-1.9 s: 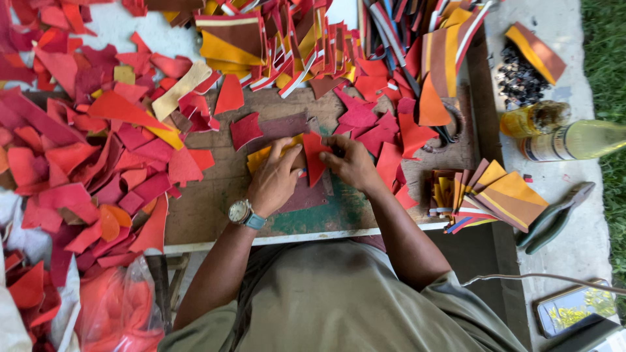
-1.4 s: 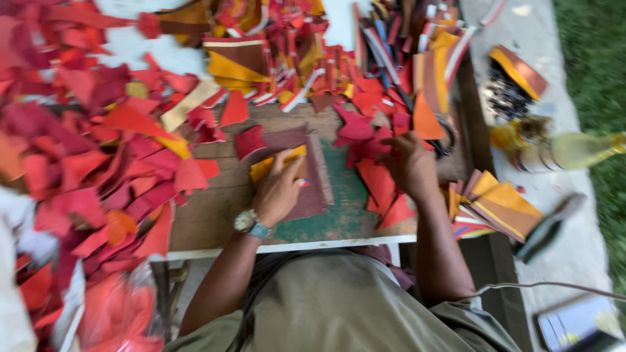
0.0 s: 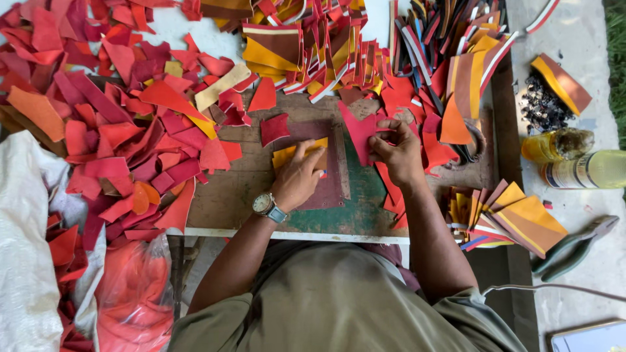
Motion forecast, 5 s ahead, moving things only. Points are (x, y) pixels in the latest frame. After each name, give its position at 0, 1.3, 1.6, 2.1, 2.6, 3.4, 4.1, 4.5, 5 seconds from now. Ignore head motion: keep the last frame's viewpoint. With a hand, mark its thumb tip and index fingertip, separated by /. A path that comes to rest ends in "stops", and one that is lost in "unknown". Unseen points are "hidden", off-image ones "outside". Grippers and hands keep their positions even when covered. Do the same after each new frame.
magenta jagged leather scrap: (359, 132) (399, 133) stops
bunch of red leather scraps: hidden hidden hidden outside outside outside outside outside (130, 78)
left hand: (320, 173)/(322, 148) (316, 165)/(318, 148) (282, 140)/(278, 126) (208, 168)/(211, 147) (131, 100)/(117, 79) outside (83, 19)/outside (59, 42)/(2, 8) (151, 88)/(102, 49)
right hand: (373, 138)/(378, 127) (403, 129)/(417, 115) (367, 158)/(375, 143) (367, 162)/(374, 146) (362, 162)/(367, 147) (364, 158)/(369, 149) (370, 164)/(376, 156) (359, 162)/(363, 154) (360, 167)/(363, 160)

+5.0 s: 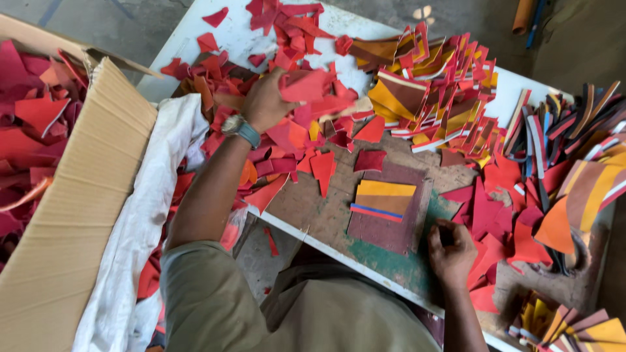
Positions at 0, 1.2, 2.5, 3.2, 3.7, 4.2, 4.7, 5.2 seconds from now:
red curved leather scrap: hidden (266, 69) (396, 191) (402, 208) (425, 263) (430, 213) (427, 213) (427, 208)
bunch of red leather scraps: (311, 90) (303, 120) stops
left hand: (303, 104)/(288, 71) (280, 88)/(269, 69) (375, 197)/(370, 196) (390, 209)/(392, 193) (420, 267)/(432, 243) (423, 222)/(439, 204) (416, 222)/(431, 204) (413, 223)/(421, 194)
right hand: (436, 228)/(442, 223) (439, 230)/(444, 224) (382, 202)/(381, 200) (416, 216)/(412, 206) (428, 266)/(433, 254) (421, 233)/(435, 214) (417, 230)/(431, 210) (420, 229)/(427, 211)

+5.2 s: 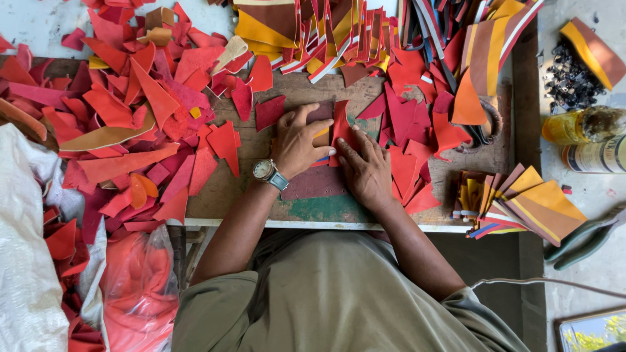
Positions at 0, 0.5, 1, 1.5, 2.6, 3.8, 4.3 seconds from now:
red curved leather scrap: (341, 131) (339, 130) (341, 134) (343, 135) (400, 142) stops
bunch of red leather scraps: (132, 98) (132, 98) (132, 98) (132, 98) (132, 98) outside outside
left hand: (333, 153)/(330, 119) (333, 154)/(333, 134) (333, 150)/(333, 131) (331, 157)/(338, 118) (241, 165)/(237, 158) outside (111, 10)/outside
right hand: (341, 158)/(340, 137) (341, 160)/(342, 141) (336, 182)/(340, 156) (336, 199)/(340, 161) (408, 162)/(408, 146) (341, 175)/(339, 164) (341, 178)/(339, 167)

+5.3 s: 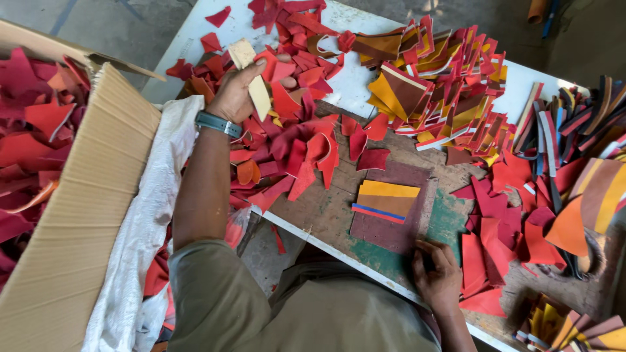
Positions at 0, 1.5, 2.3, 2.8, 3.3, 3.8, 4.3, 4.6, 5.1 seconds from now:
beige leather strip: (251, 78) (380, 126) stops
bunch of red leather scraps: (289, 88) (289, 88) (289, 88) (250, 129) (268, 89) (268, 113) (281, 106) (286, 108) (273, 108)
long tan leather strip: hidden hidden hidden hidden (194, 78) (273, 88) (269, 95) (273, 105) (282, 107)
left hand: (263, 60)/(281, 61) (173, 150)/(172, 137) (313, 186)/(310, 167) (251, 150)/(205, 139) (285, 112)/(285, 87) (319, 138)/(321, 118) (308, 161)/(313, 136) (300, 164)/(309, 141) (289, 156)/(290, 140)
right hand: (417, 253)/(419, 242) (410, 251)/(411, 241) (418, 256)/(418, 248) (418, 258)/(419, 247) (415, 254)/(418, 243) (386, 218)/(388, 198) (325, 169)/(337, 130) (317, 161)/(324, 130) (424, 176)/(413, 157)

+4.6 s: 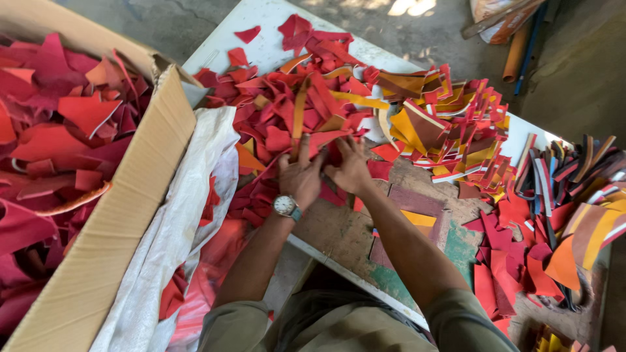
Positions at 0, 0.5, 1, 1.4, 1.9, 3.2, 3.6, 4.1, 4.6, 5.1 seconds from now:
red curved leather scrap: (503, 275) (503, 275) (503, 275) (503, 275) (517, 277) (514, 298) stops
red pointed leather scrap: (543, 279) (543, 279) (543, 279) (543, 279) (543, 279) (588, 302) (578, 304) outside outside (469, 289)
bunch of red leather scraps: (303, 112) (298, 112) (323, 143) stops
long tan leather strip: (299, 110) (325, 141) stops
left hand: (311, 170)/(322, 149) (307, 162)/(311, 147) (387, 260)/(386, 206) (390, 265)/(395, 214) (390, 262)/(391, 215) (390, 262)/(391, 217) (392, 260)/(392, 216) (392, 261)/(393, 216) (393, 260)/(394, 217) (428, 280)/(433, 268)
right hand: (327, 168)/(336, 138) (438, 194)/(430, 176) (444, 312)/(444, 299) (438, 311)/(439, 297) (498, 299)/(512, 281) (580, 311)/(582, 304) (551, 319)/(579, 306) (607, 310)/(603, 298) outside (451, 306)/(478, 310)

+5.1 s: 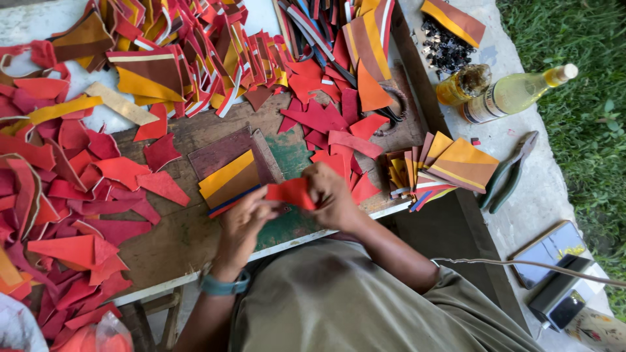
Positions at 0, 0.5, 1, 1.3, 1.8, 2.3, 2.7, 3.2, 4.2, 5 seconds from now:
magenta jagged leather scrap: (316, 118) (316, 118) (316, 118) (316, 118) (316, 118) (316, 118) (316, 118) (316, 117) (323, 113) (325, 138)
red pointed leather scrap: (291, 194) (273, 179) (257, 169) (260, 163) (259, 159) (258, 160) (274, 160) (308, 183) stops
left hand: (264, 209)/(267, 190) (253, 163)/(249, 161) (253, 145)/(247, 141) (260, 139)/(251, 142) (254, 130)/(247, 134) (258, 133)/(248, 134) (263, 132)/(256, 132) (315, 155)/(310, 128) (314, 119)/(311, 122) (311, 159)/(311, 153)
right hand: (303, 208)/(319, 196) (303, 200)/(307, 200) (282, 199)/(273, 192) (277, 198)/(267, 188) (279, 208)/(267, 184) (278, 209)/(270, 185) (285, 191)/(279, 176) (345, 128)/(352, 113) (373, 90)/(367, 84) (345, 115)/(341, 100)

